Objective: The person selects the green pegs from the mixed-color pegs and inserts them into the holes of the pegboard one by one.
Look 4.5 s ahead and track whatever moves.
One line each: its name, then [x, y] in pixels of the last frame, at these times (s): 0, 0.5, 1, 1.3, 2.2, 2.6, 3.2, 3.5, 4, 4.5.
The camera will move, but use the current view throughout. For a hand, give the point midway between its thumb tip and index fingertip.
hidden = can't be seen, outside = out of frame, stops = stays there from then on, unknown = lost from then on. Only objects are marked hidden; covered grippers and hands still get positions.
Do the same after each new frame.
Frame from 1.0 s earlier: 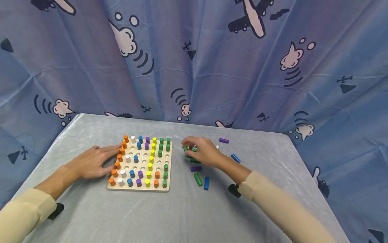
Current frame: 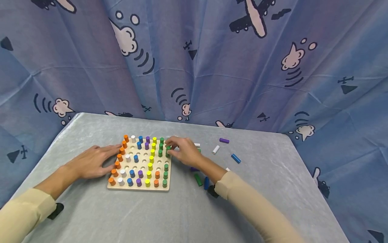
green peg: [195, 150] [195, 150] [195, 150] [195, 150] [195, 150] [196, 149] [195, 149] [192, 148] [187, 148] [175, 151]
right hand: [173, 148] [172, 150] [177, 149] [194, 145] [204, 150] [205, 148] [202, 145] [198, 145] [192, 144] [180, 146]

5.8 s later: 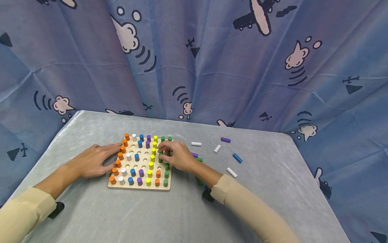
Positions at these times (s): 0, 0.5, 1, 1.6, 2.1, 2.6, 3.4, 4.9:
green peg: [198, 159] [198, 159] [198, 159] [198, 159] [197, 160] [197, 158] [192, 157] [169, 157]
right hand: [165, 154] [176, 147] [199, 149] [208, 158] [208, 158] [208, 154] [199, 152] [175, 152]

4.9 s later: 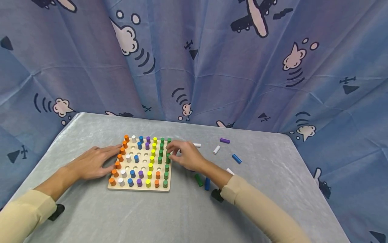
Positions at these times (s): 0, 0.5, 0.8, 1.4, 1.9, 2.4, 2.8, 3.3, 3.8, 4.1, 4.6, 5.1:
green peg: [199, 180] [199, 180] [199, 180] [199, 180] [199, 180] [198, 179] [197, 179] [193, 175] [188, 174] [186, 173] [183, 171] [178, 160]
right hand: [174, 153] [173, 155] [177, 156] [195, 166] [202, 174] [204, 175] [204, 174] [201, 170] [193, 170] [190, 169] [187, 166] [182, 155]

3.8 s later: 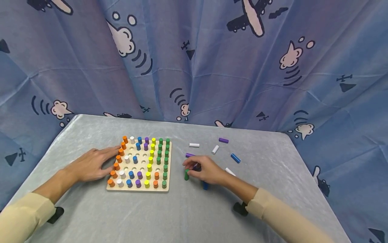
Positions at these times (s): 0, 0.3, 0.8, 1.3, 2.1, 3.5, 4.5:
green peg: [187, 174] [184, 173] [181, 172] [176, 160] [158, 160] [157, 166] hidden
right hand: [192, 170] [189, 169] [186, 166] [180, 155] [165, 155] [162, 163] unknown

